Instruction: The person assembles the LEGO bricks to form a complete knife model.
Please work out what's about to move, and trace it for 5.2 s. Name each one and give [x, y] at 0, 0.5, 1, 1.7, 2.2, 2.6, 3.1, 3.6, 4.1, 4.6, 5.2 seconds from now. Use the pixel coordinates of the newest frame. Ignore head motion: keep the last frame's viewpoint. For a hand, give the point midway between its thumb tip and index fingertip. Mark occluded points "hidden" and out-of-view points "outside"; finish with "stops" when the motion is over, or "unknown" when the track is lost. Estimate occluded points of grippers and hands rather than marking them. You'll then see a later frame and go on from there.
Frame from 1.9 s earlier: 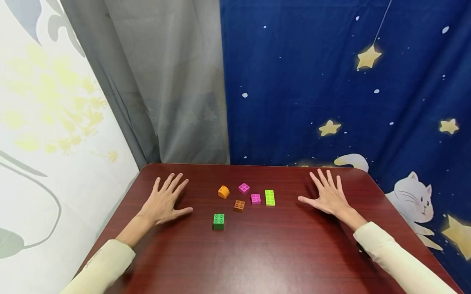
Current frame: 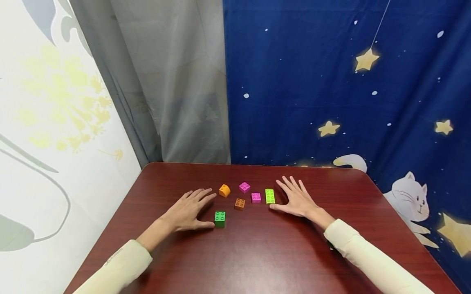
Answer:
long lime green plate: [270, 196] [270, 196] [270, 196] [271, 195] [273, 194] [273, 195] [269, 192] [253, 196] [238, 203] [228, 207] [222, 209]
left hand: [210, 210] [215, 214] [218, 215] stops
right hand: [270, 193] [265, 196] [263, 195] [265, 195] [265, 194] [266, 196] [262, 193] [246, 198] [230, 206] [221, 209] [215, 211]

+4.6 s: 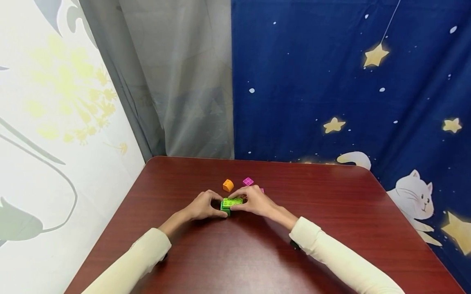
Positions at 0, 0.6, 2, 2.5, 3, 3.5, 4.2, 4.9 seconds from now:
brown square brick: [244, 199] [244, 199] [244, 199] [244, 199] [244, 199] [243, 200] [240, 198] [229, 202]
right hand: [225, 205] [220, 206] [221, 207] [237, 200] [237, 201] [235, 200] [232, 198] [221, 203]

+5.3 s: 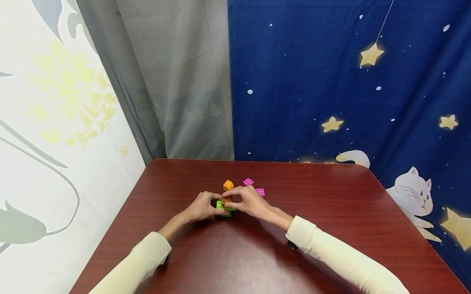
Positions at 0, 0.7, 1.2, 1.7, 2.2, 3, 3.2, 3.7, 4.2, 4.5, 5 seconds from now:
pink square brick: [260, 192] [260, 192] [260, 192] [260, 192] [260, 192] [260, 193] [260, 193] [254, 190] [245, 190] [240, 190] [231, 195]
right hand: [219, 202] [219, 204] [219, 203] [224, 200] [246, 193] [253, 193] [253, 193] [247, 192] [238, 192] [233, 192] [224, 197]

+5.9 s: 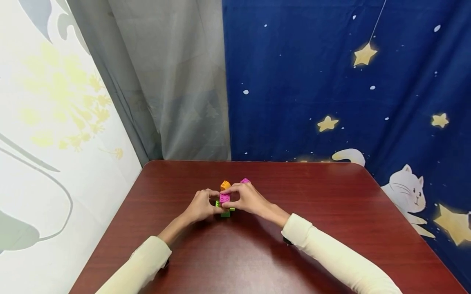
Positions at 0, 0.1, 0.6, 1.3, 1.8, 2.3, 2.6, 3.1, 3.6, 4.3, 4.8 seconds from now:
magenta square brick: [245, 181] [245, 181] [245, 181] [245, 181] [245, 181] [245, 181] [245, 184] [246, 187] [249, 194] [245, 193] [239, 191]
right hand: [218, 201] [218, 201] [218, 200] [221, 201] [237, 191] [242, 183] [238, 183] [238, 189] [240, 196] [236, 194] [229, 193]

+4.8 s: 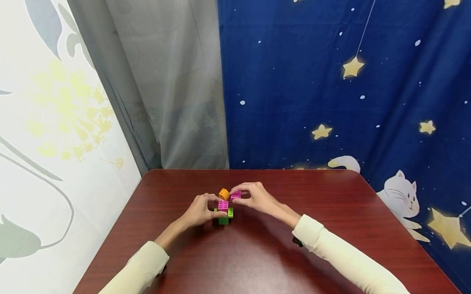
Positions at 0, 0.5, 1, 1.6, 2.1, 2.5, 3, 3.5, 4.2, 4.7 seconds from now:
magenta square brick: [235, 195] [227, 200] [223, 201] [224, 203] [223, 201] [225, 202] [224, 202] [219, 201] stops
orange curved brick: [224, 194] [224, 194] [224, 194] [224, 194] [224, 194] [224, 194] [224, 194] [224, 194] [226, 196] [236, 198]
right hand: [227, 198] [219, 203] [214, 205] [214, 205] [216, 201] [218, 203] [227, 202] [230, 198] [220, 198] [230, 199]

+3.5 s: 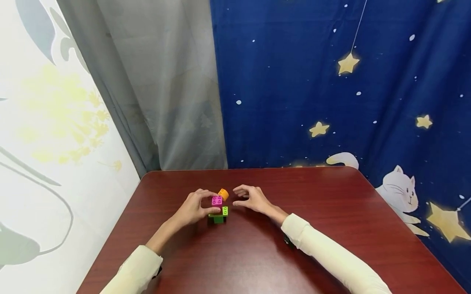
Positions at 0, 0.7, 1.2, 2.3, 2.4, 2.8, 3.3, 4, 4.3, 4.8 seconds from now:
orange curved brick: [223, 194] [224, 195] [234, 198] [221, 194] stops
left hand: [216, 205] [215, 206] [216, 205] [215, 204] [216, 205] [216, 204] [216, 204] [216, 201] [216, 195] [216, 197]
right hand: [229, 198] [218, 198] [228, 198] [216, 193] [214, 195] [211, 195] [209, 195] [212, 197] stops

